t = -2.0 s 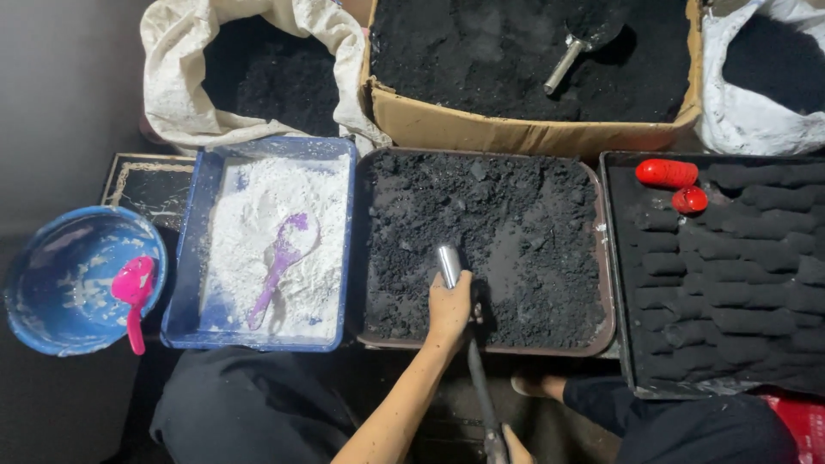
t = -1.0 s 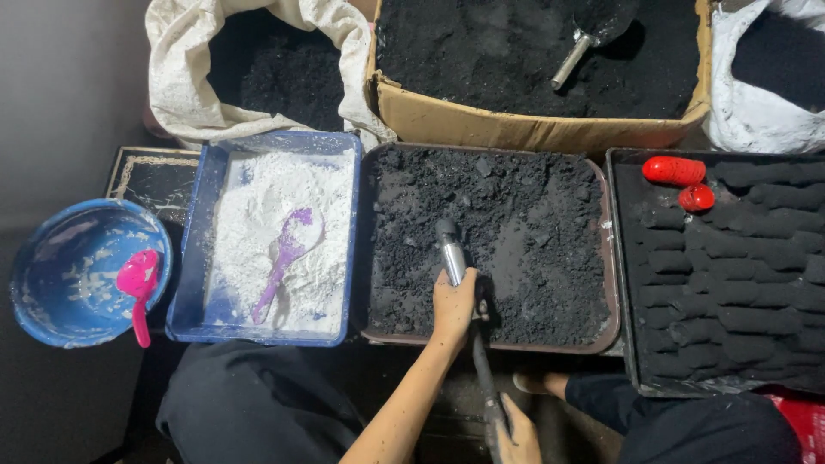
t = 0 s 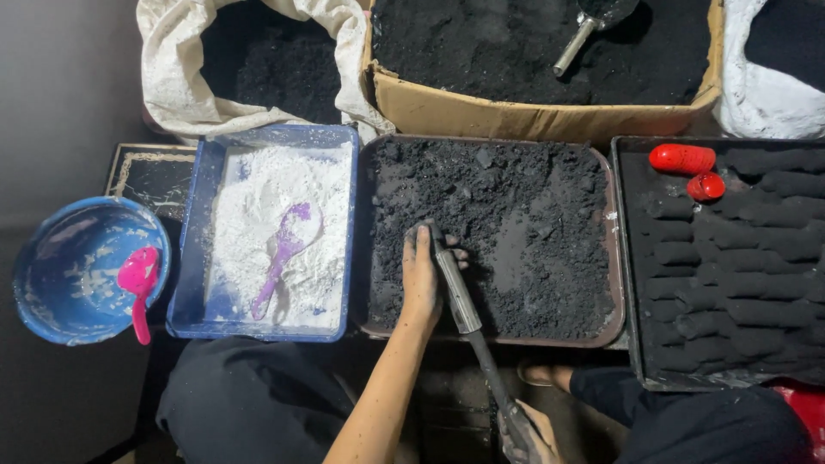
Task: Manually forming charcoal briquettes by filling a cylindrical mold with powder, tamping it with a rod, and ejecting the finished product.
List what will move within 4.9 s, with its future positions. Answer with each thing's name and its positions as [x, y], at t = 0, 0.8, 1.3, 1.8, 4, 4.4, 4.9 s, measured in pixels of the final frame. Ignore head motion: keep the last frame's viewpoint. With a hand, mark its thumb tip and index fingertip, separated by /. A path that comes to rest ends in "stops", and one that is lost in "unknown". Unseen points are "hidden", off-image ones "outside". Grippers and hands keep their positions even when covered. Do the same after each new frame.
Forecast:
silver metal tube mold: [458, 291] [486, 283] [504, 278] [496, 278] [443, 250] [383, 233] [396, 233]
dark tamping rod: [487, 365] [512, 360] [527, 357] [520, 357] [602, 335] [576, 247] [566, 252]
molded charcoal briquette: [432, 235] [448, 265] [469, 250] hidden hidden hidden hidden
left hand: [425, 228]/[433, 223] [437, 231]/[415, 241] [483, 250]/[468, 253] [470, 250]/[446, 280] [475, 250]/[447, 243] [409, 252]/[386, 229] [419, 261]/[387, 217]

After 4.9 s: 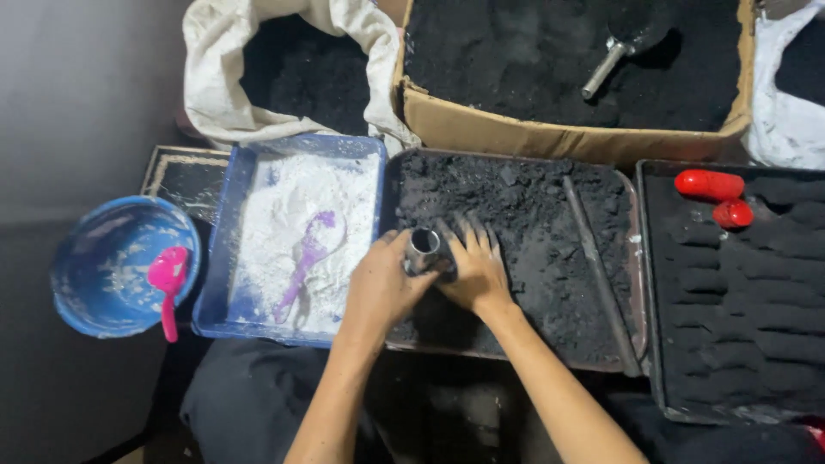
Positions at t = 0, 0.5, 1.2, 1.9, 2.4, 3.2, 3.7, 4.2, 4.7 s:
silver metal tube mold: [423, 247] [466, 262] [473, 272] [463, 278] [472, 286] stops
left hand: [445, 276]/[414, 231] [487, 286]/[463, 249] [498, 292]/[471, 255] [491, 295]/[476, 263] [490, 302]/[469, 284] [488, 303]/[471, 285] [490, 302]/[470, 282] [495, 300]/[471, 282] [493, 293]/[472, 281]
right hand: [430, 278]/[442, 230] [498, 287]/[507, 270] [503, 225]/[490, 218] [464, 297]/[455, 265] [491, 220]/[519, 180] [513, 245]/[519, 223] [494, 203]/[513, 163] [476, 196]/[500, 169] [510, 292]/[509, 258]

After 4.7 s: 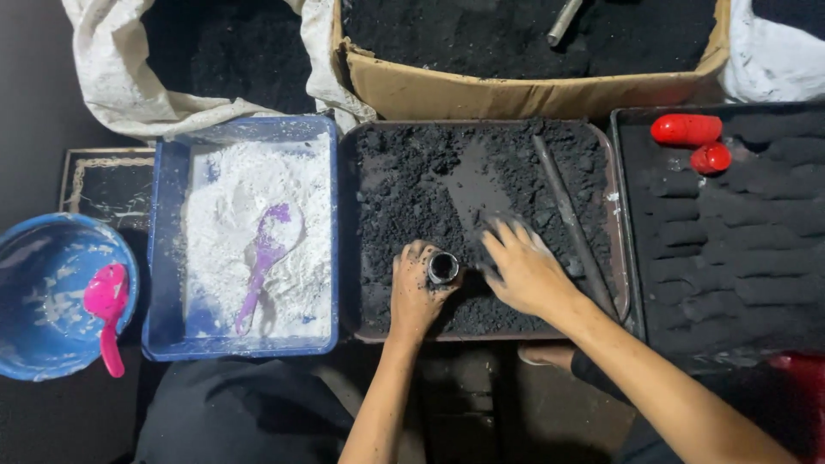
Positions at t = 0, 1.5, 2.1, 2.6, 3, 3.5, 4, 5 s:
right hand: [484, 272]/[481, 236] [531, 230]/[531, 211] [527, 307]/[520, 252] [526, 295]/[523, 273] [530, 340]/[531, 276] [532, 307]/[529, 279] [513, 235]/[498, 227] [462, 236]/[466, 237]

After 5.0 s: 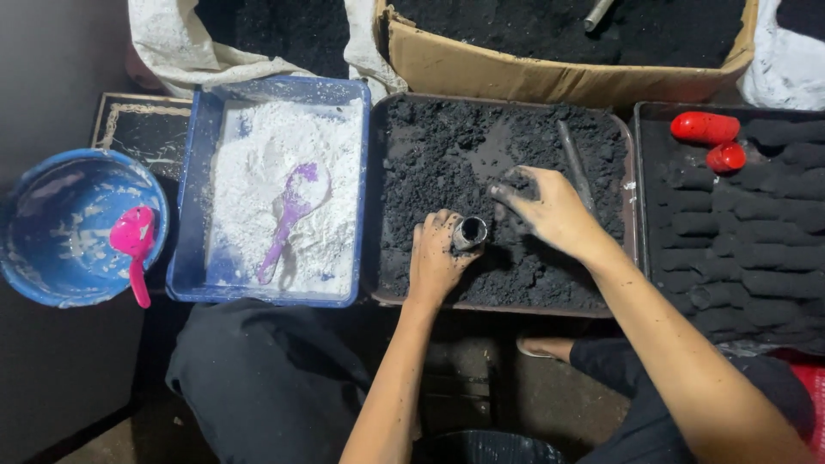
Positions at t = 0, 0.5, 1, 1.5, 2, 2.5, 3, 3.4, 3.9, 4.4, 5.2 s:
right hand: [493, 197]/[496, 200] [509, 219]/[485, 189] [503, 241]/[469, 194] [511, 264]/[484, 240] [497, 288]/[502, 217] [491, 243]/[503, 214] [546, 183]/[548, 187] [502, 185]/[467, 180] [484, 248]/[472, 234] [491, 285]/[481, 229] [501, 222]/[493, 190]

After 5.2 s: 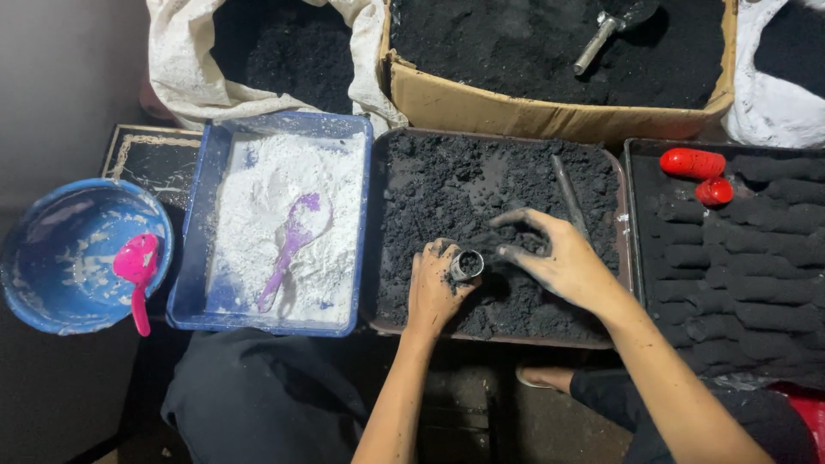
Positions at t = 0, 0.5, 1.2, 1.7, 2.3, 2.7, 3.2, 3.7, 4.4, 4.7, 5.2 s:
right hand: [499, 253]/[491, 222] [485, 257]/[466, 231] [508, 331]/[515, 266] [486, 273]/[489, 246] [504, 209]/[483, 209] [475, 246]/[466, 237] [489, 305]/[471, 278] [499, 300]/[466, 273] [558, 286]/[526, 257] [539, 319]/[535, 270] [509, 295]/[506, 277]

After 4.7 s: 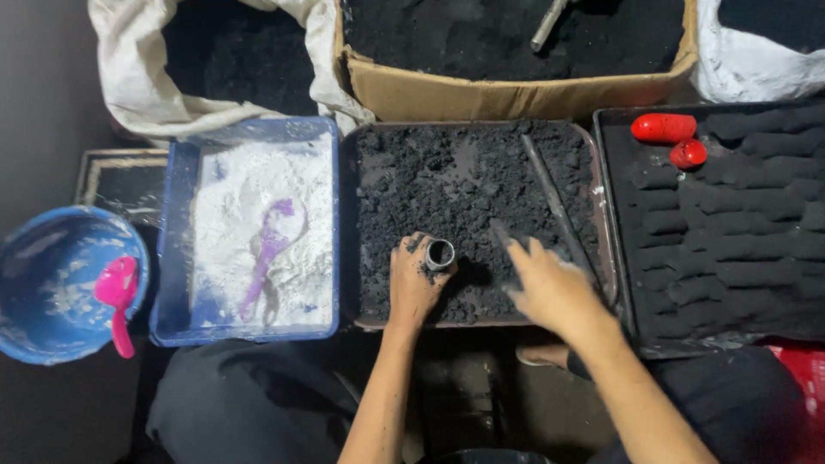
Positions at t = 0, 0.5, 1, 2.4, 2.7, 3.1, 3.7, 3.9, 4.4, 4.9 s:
dark tamping rod: [566, 227] [566, 227] [566, 227] [566, 227] [566, 227] [566, 227] [571, 232] [571, 233] [612, 219] [604, 252]
left hand: [454, 272]/[438, 251] [457, 267]/[440, 253] [459, 262]/[437, 253] [458, 263]/[441, 248] [458, 266]/[440, 249] [455, 261]/[442, 256] [458, 252]/[444, 261] [457, 254]/[442, 262] [459, 260]/[439, 261] [450, 264]/[436, 254]
right hand: [515, 301]/[507, 253] [482, 280]/[478, 263] [441, 248]/[432, 234] [450, 252]/[434, 223] [490, 286]/[454, 261] [519, 269]/[484, 247] [588, 306]/[599, 278] [591, 320]/[603, 269] [648, 283]/[651, 211] [765, 196]/[736, 253]

